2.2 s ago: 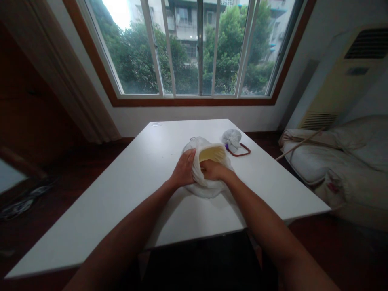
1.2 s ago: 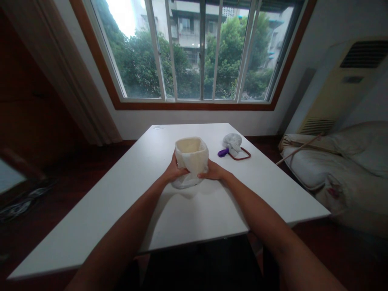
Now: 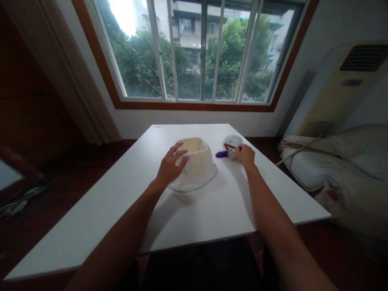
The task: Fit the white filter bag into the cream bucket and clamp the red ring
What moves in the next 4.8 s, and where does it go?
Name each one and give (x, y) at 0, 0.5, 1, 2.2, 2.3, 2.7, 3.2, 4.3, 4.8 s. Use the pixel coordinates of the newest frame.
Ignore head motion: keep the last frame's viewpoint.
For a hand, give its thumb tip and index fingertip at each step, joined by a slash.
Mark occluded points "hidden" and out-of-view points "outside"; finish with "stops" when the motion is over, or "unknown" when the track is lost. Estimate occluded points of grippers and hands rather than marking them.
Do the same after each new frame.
white filter bag: (194, 171) (194, 171) (194, 171) (194, 171) (194, 171) (194, 171) (196, 178) (196, 179) (197, 172)
red clamp ring: (234, 148) (214, 135) (196, 141) (196, 146) (196, 146) (196, 148) stops
left hand: (187, 158)/(188, 152) (190, 161)/(190, 153) (189, 156)/(182, 142) (188, 157)/(189, 152) (188, 157)/(189, 152) (188, 156)/(188, 154) (187, 154)/(190, 145) (192, 161)/(185, 145) unknown
right hand: (237, 147)/(238, 149) (224, 142)/(223, 144) (210, 151)/(207, 151) (208, 155)/(209, 150) (208, 155)/(209, 150) (210, 153)/(210, 152) (208, 152)/(203, 142) (203, 160)/(205, 141) (201, 177)/(196, 164)

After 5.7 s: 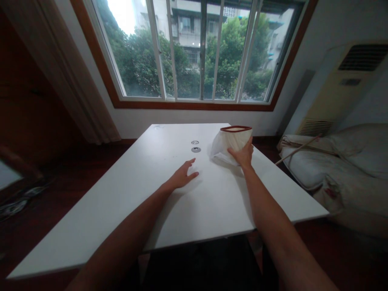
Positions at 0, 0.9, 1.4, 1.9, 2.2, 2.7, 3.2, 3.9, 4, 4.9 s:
cream plastic bucket: (236, 143) (245, 147) (247, 147) (247, 147) (247, 147) (246, 146) (253, 141) (194, 155) stops
white filter bag: (229, 148) (236, 150) (240, 151) (240, 151) (240, 151) (236, 148) (242, 148) (191, 164) (193, 165) (195, 166)
red clamp ring: (236, 129) (246, 135) (249, 135) (249, 135) (249, 135) (248, 133) (253, 130) (196, 147) stops
left hand: (197, 174)/(195, 160) (195, 171)/(194, 164) (185, 166)/(179, 159) (186, 168)/(181, 162) (185, 169)/(181, 162) (191, 165)/(185, 177) (194, 166)/(191, 172) (196, 172)/(178, 141) (196, 172)/(180, 141) (196, 170)/(183, 141)
right hand: (228, 149)/(250, 137) (236, 143)/(251, 136) (208, 165)/(212, 157) (209, 165)/(214, 158) (209, 165)/(214, 158) (239, 143)/(242, 136) (245, 141)/(246, 139) (209, 160)/(209, 159) stops

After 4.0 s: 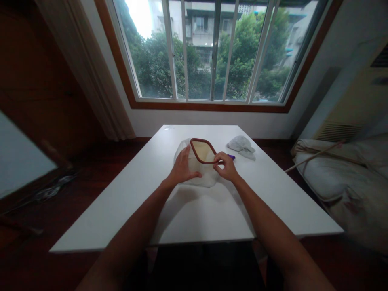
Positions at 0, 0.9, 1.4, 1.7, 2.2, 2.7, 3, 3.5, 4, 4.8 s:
red clamp ring: (204, 151) (204, 151) (213, 144) (233, 136) (203, 149) (197, 152) (197, 152) (199, 154) stops
left hand: (201, 176)/(187, 145) (201, 173)/(189, 146) (200, 173)/(189, 147) (199, 167)/(180, 145) (183, 153)/(185, 153) (185, 153)/(184, 160) (187, 155)/(185, 160) (187, 158)/(185, 158) (186, 158)/(185, 155) (188, 159)/(182, 159)
right hand: (213, 165)/(215, 164) (214, 163)/(214, 163) (224, 153)/(224, 155) (233, 147)/(233, 148) (212, 162)/(207, 161) (207, 167)/(202, 165) (207, 166)/(204, 165) (208, 165)/(207, 163) (215, 159)/(213, 155) (214, 158)/(216, 159)

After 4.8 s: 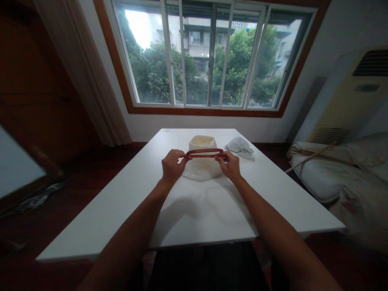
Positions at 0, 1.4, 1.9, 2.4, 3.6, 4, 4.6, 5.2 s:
cream plastic bucket: (202, 152) (202, 152) (202, 152) (202, 152) (202, 152) (208, 152) (211, 152) (207, 151)
white filter bag: (201, 164) (201, 164) (201, 164) (202, 163) (190, 146) (157, 134) (167, 152) (162, 155)
red clamp ring: (204, 154) hidden (157, 158) (163, 163) stops

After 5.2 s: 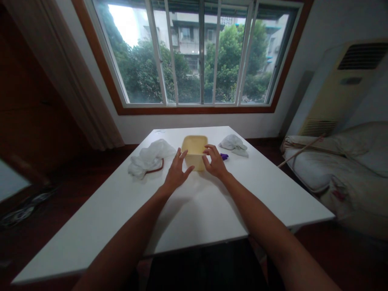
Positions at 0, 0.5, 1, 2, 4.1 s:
purple cloth: (224, 157) (224, 157) (219, 158) (199, 169) (149, 174)
left hand: (193, 167)/(187, 151) (192, 165)/(180, 149) (193, 171)/(175, 155) (197, 168)/(193, 162) (185, 164)/(178, 148)
right hand: (205, 157)/(203, 154) (205, 157)/(203, 154) (217, 155)/(215, 156) (204, 166)/(201, 165) (232, 136)/(234, 132)

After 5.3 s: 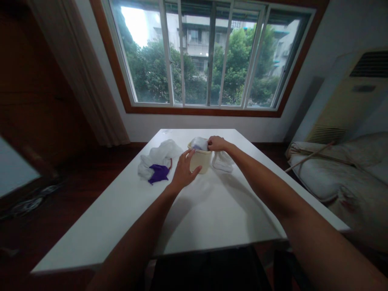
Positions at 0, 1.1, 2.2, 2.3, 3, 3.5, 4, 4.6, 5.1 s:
cream plastic bucket: (199, 159) (211, 160) stops
crumpled white bag: hidden (211, 161) (214, 171) (214, 170) (216, 173) (214, 172) (213, 171) (213, 175) (213, 171)
left hand: (200, 167)/(194, 150) (212, 172)/(205, 170) (211, 174)/(211, 171) (211, 174)/(211, 172) (208, 170)/(210, 164) (205, 169)/(205, 169) (204, 168)/(203, 168) stops

